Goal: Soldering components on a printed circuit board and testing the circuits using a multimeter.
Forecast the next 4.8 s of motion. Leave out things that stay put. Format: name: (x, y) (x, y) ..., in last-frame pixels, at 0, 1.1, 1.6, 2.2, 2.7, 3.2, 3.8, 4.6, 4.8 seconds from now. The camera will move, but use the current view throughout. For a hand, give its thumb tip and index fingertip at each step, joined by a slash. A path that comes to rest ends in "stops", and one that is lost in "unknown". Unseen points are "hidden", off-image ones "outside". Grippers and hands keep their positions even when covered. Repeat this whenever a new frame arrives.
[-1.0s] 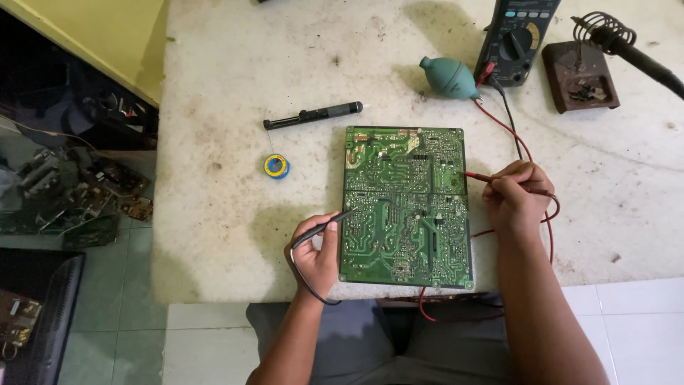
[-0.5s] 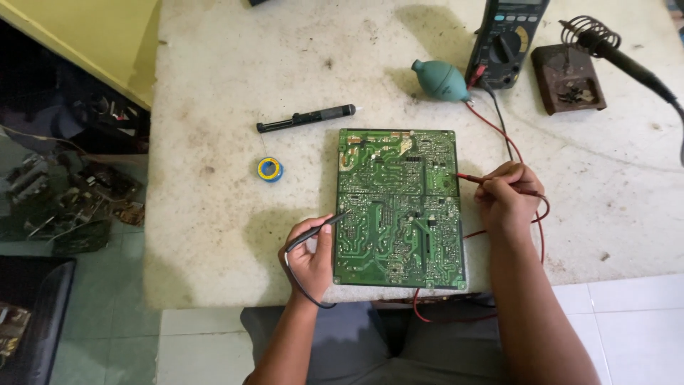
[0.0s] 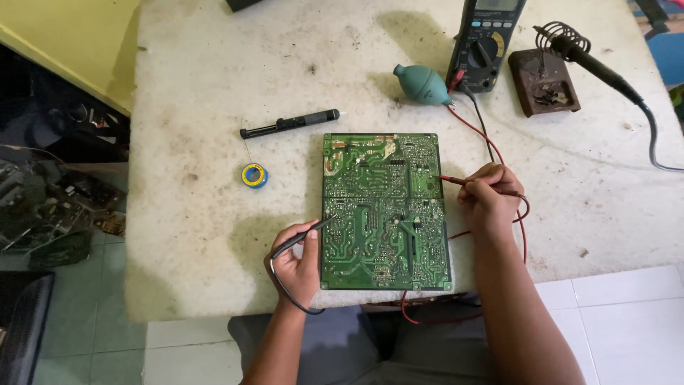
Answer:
red multimeter probe: (476, 185) (476, 185) (476, 186) (476, 185) (475, 184) (475, 186) (493, 242) stops
right hand: (466, 185)/(482, 189) (467, 184)/(482, 189) (467, 185)/(482, 189) (467, 185)/(482, 189) (466, 185)/(483, 188) (466, 186)/(482, 189) (477, 244)/(491, 239) (471, 250)/(491, 251) (470, 250)/(490, 250)

